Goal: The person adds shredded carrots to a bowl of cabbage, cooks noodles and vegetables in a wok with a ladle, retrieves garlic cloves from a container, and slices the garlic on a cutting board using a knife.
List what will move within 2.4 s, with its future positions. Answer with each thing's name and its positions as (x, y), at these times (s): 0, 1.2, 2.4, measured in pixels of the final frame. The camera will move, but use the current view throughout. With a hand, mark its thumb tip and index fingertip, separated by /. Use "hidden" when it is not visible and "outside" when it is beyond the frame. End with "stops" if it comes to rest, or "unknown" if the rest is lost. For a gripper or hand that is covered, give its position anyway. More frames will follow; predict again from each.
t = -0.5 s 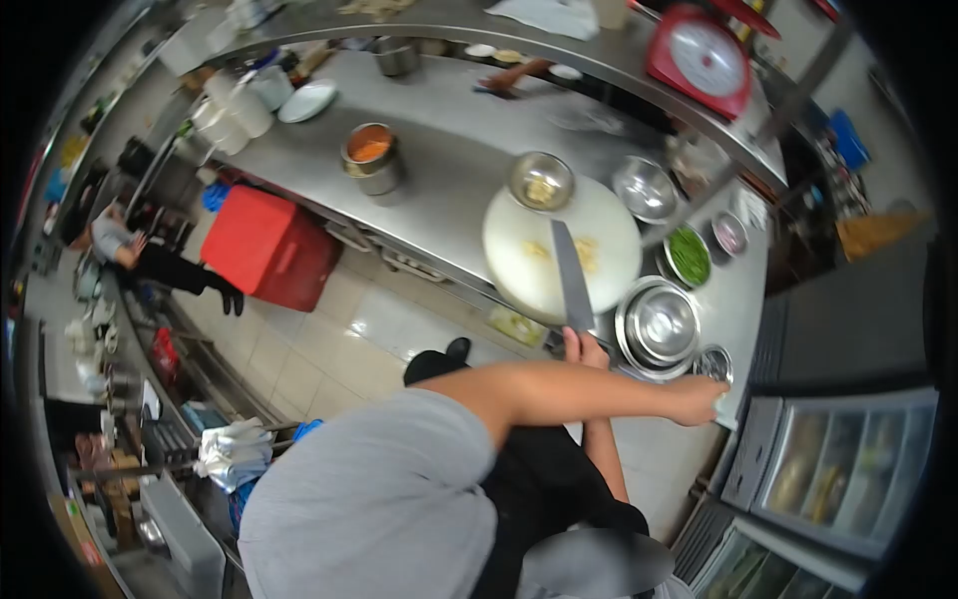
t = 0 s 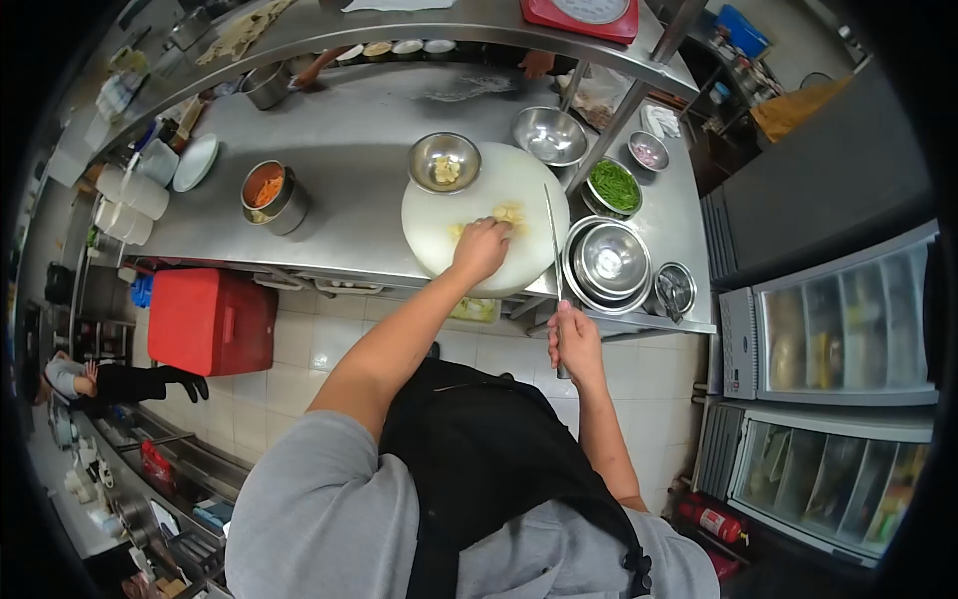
steel cleaver knife: (557, 267) (518, 293) (534, 279)
left hand: (505, 238)/(505, 227) (447, 266)/(447, 252) (492, 274)/(509, 258)
right hand: (563, 302)/(553, 328) (522, 337)/(541, 346) (543, 307)/(533, 336)

